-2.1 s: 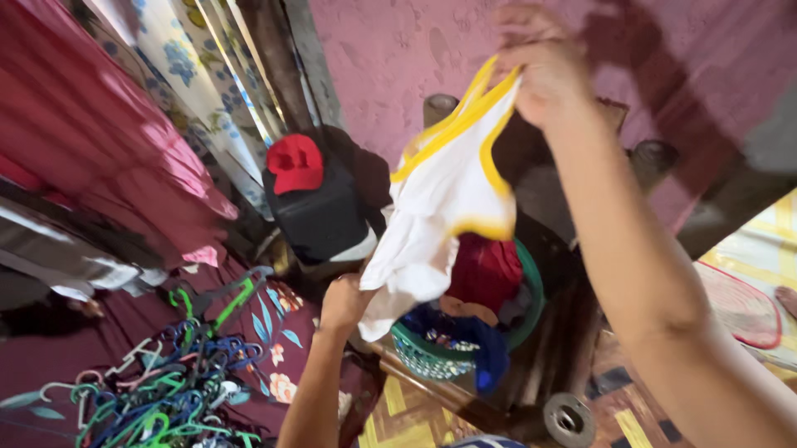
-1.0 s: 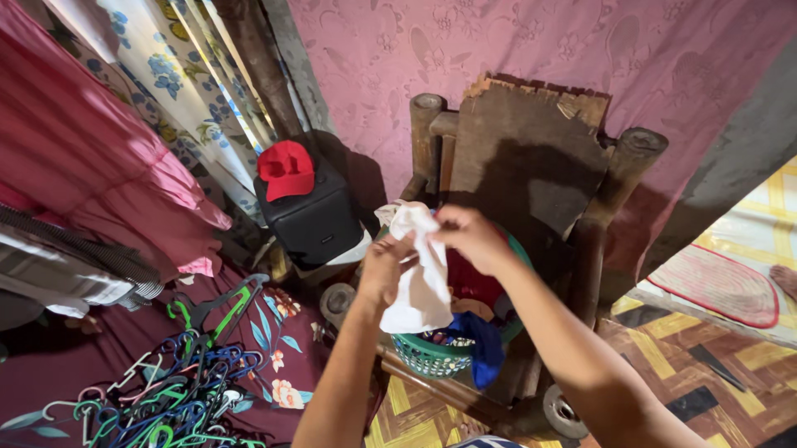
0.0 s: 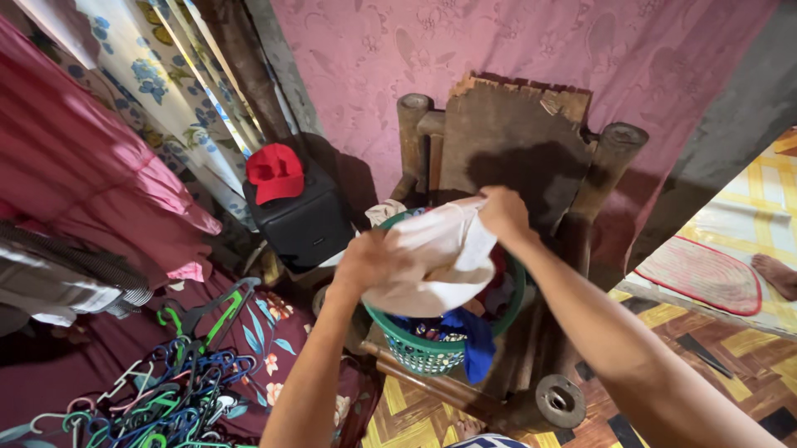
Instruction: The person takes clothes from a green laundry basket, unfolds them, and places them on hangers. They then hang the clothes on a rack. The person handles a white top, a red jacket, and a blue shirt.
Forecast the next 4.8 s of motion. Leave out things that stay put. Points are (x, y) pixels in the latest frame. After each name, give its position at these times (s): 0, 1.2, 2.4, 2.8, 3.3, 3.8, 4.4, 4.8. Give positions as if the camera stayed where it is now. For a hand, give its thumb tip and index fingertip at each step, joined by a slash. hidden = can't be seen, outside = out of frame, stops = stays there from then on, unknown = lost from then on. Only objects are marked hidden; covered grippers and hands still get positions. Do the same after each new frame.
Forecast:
white top with yellow trim: (431, 261) (406, 241) (335, 261) (284, 270) (242, 408) (233, 436) outside outside
left hand: (405, 259)/(383, 248) (359, 264)/(353, 255) (187, 365)/(206, 345) (228, 269)/(236, 255) (146, 315)/(184, 300) outside outside outside
right hand: (480, 208)/(477, 195) (442, 189)/(429, 191) (441, 121)/(434, 122) (270, 214)/(234, 211) (254, 328)/(230, 307) (214, 327)/(192, 320) outside (33, 385)/(2, 401)

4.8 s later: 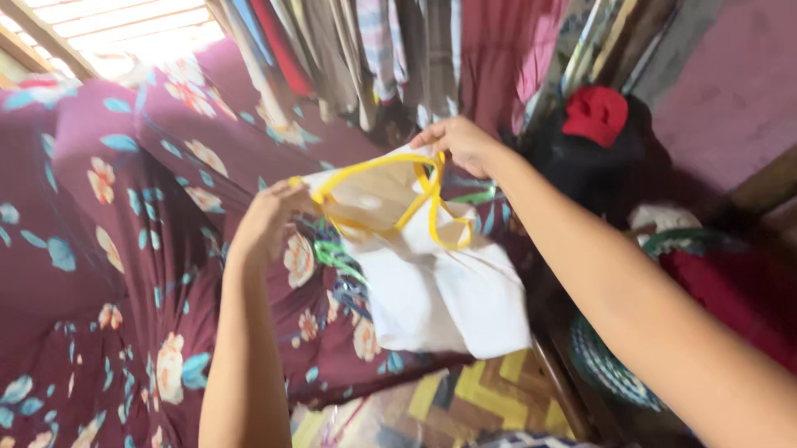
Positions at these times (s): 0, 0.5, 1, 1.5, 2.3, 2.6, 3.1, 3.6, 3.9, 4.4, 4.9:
white top with yellow trim: (417, 255) (345, 250) (297, 238) (280, 263) (310, 240) (324, 227) (333, 237) (339, 261) (336, 256) (303, 217) (312, 188)
tangled bunch of plastic hangers: (349, 268) (349, 268) (349, 268) (349, 268) (349, 268) (349, 268) (339, 158) (355, 188) (356, 187) (347, 181) (347, 164)
left hand: (307, 192)/(317, 197) (276, 191)/(286, 198) (229, 208)/(248, 203) (229, 195)/(250, 208) (272, 222)/(286, 223) (297, 209)/(306, 204) (325, 226)/(322, 219) (334, 250)/(335, 247) (335, 244)/(332, 239) (283, 200)/(286, 199) (303, 180)/(303, 172)
right hand: (431, 154)/(414, 149) (386, 153)/(374, 153) (343, 180)/(332, 173) (362, 182)/(352, 180) (393, 199)/(389, 202) (394, 209)/(391, 205) (395, 189)/(396, 171) (355, 251)/(351, 246) (361, 245)/(360, 245) (394, 227)/(393, 218) (362, 229)/(361, 205)

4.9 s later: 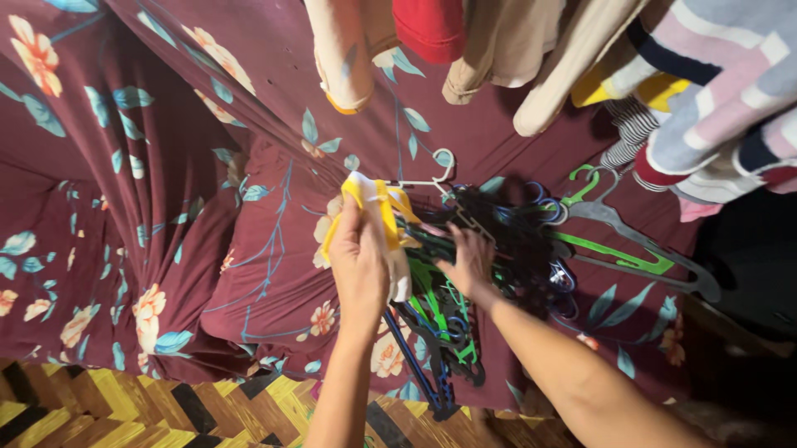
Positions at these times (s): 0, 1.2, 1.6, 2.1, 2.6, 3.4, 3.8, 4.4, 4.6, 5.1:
white top with yellow trim: (380, 230) (370, 238) (366, 242) (278, 238) (262, 298) (316, 321) (321, 320) (315, 331) (304, 335) (330, 349)
bright green plastic hanger: (426, 292) (426, 292) (426, 292) (426, 292) (426, 292) (426, 292) (426, 292) (428, 266) (444, 234) (476, 224)
tangled bunch of plastic hangers: (479, 243) (479, 235) (478, 245) (480, 234) (471, 247) (441, 265) (432, 272) (470, 253) (474, 256) (490, 308)
left hand: (367, 213)/(370, 191) (350, 223)/(338, 203) (345, 242)/(317, 223) (212, 205)/(128, 189) (198, 273)/(173, 240) (278, 309)/(272, 277) (285, 310)/(284, 280) (281, 319)/(282, 290) (271, 313)/(273, 281) (265, 317)/(212, 254)
right hand: (438, 264)/(448, 226) (440, 286)/(444, 241) (472, 252)/(468, 240) (544, 209)/(544, 191) (484, 267)/(479, 259) (508, 223)/(525, 196) (457, 327)/(460, 323) (460, 257)/(466, 260) (479, 212)/(484, 211) (542, 240)/(537, 228)

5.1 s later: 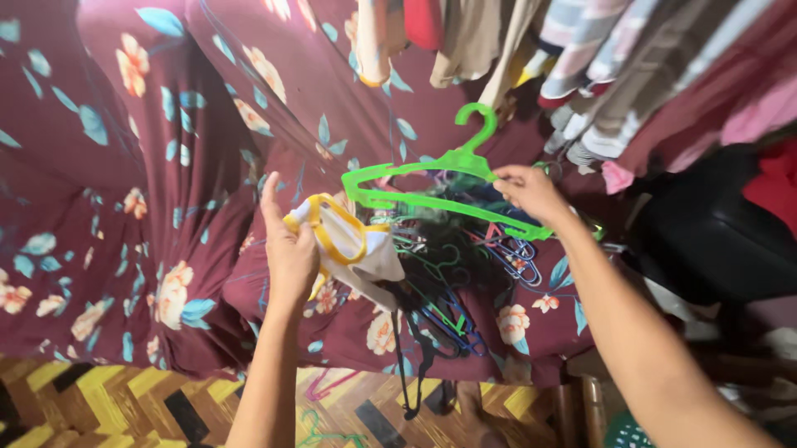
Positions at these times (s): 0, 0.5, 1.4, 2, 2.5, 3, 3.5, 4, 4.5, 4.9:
white top with yellow trim: (349, 246) (380, 281) (436, 293) (461, 269) (449, 280) (449, 253) (434, 166) outside outside outside
bright green plastic hanger: (451, 187) (568, 336) (682, 384) (549, 345) (619, 346) (549, 224) outside hidden outside hidden
left hand: (302, 225)/(271, 174) (376, 241)/(336, 161) (408, 253)/(401, 233) (337, 252)/(331, 240) (372, 232)/(362, 224) (338, 174)/(343, 159) (226, 55)/(151, 9) outside outside outside
right hand: (498, 188)/(495, 181) (520, 226)/(525, 213) (480, 247)/(474, 234) (554, 175)/(539, 161) (595, 188)/(601, 155) (561, 151)/(561, 123) outside unknown

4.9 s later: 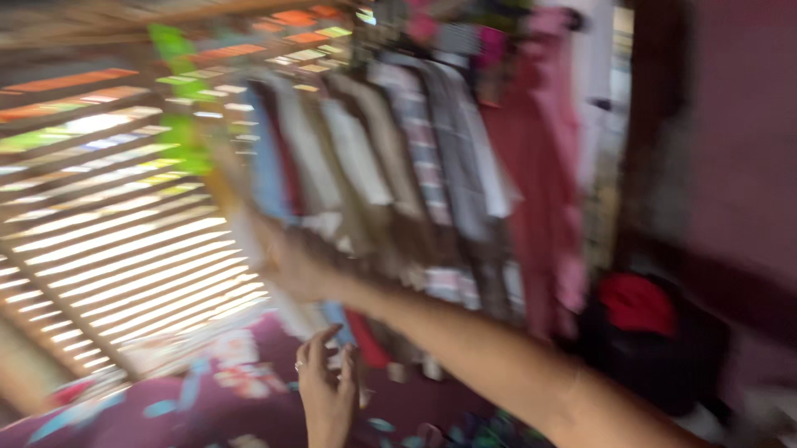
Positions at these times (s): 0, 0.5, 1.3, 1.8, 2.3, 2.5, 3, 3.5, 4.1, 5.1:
left hand: (349, 351)/(336, 330) (633, 373)/(628, 339) outside outside outside outside outside outside outside outside
right hand: (260, 270)/(251, 201) (621, 341)/(609, 322) outside outside outside outside outside outside outside outside

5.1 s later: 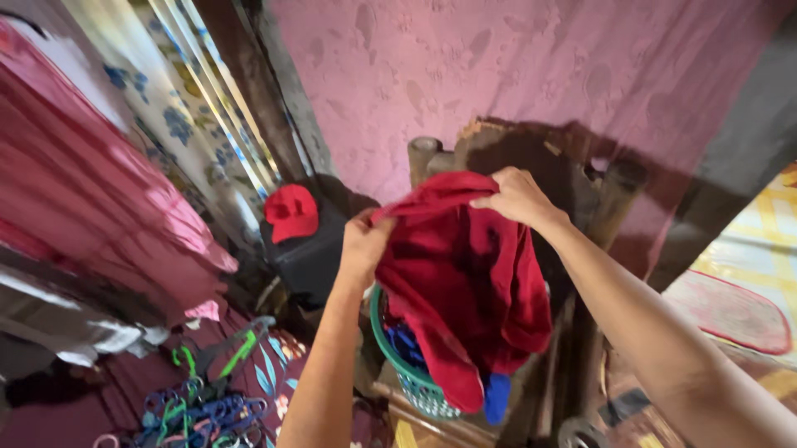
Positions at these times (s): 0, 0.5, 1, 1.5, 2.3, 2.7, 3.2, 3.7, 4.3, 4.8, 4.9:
red jacket: (461, 280) (453, 270) (449, 273) (450, 301) (443, 304) (441, 301) (427, 308) (418, 308) (429, 305) (432, 271) (433, 275)
left hand: (393, 218)/(395, 213) (354, 236)/(355, 221) (375, 252)/(342, 211) (421, 205)/(423, 200) (403, 242)/(399, 227) (369, 240)/(375, 233) (382, 260)/(370, 240) (358, 243)/(367, 248) (369, 239)/(391, 236) (348, 285)/(339, 292) (337, 275)/(315, 279)
right hand: (476, 207)/(482, 191) (479, 175)/(472, 165) (454, 154)/(446, 141) (438, 247)/(424, 176) (456, 218)/(453, 200) (467, 227)/(459, 189) (404, 206)/(400, 201) (395, 239)/(398, 240) (411, 265)/(408, 259) (483, 144)/(473, 145) (475, 150)/(467, 151)

